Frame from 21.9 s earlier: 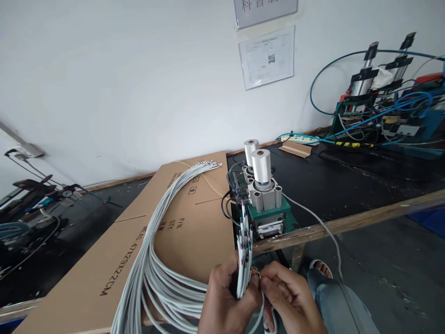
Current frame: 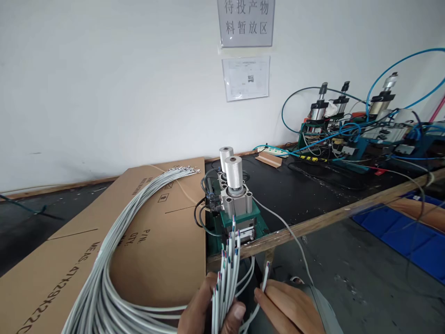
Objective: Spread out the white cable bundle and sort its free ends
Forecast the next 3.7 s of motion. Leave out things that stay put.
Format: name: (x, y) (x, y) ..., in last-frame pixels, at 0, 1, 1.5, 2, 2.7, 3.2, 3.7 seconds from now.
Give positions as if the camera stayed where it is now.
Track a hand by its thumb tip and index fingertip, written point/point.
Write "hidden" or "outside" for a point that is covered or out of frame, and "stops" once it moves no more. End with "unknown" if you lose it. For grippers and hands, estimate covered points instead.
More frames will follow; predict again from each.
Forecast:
white cable bundle: hidden hidden (95, 313) (96, 313) (98, 312) (104, 299) (108, 299)

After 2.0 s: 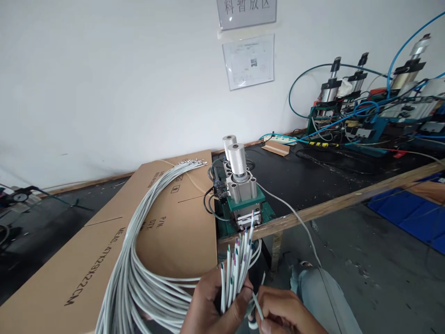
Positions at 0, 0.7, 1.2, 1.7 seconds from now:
white cable bundle: (129, 276) (130, 276) (134, 267) (136, 266)
left hand: (252, 282)/(249, 293) (246, 277)/(243, 294) (243, 303)/(244, 307) (245, 303)/(239, 311)
right hand: (262, 320)/outside (248, 291)/(244, 312) (256, 306)/(247, 321) (256, 309)/outside

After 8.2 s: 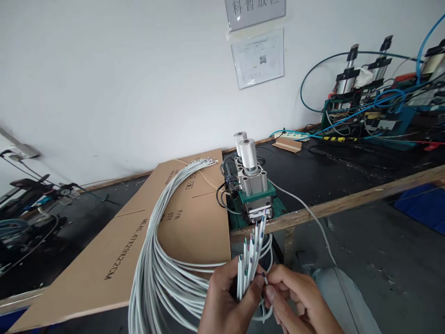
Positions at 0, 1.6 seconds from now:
left hand: (265, 274)/(264, 285) (263, 288)/(257, 287)

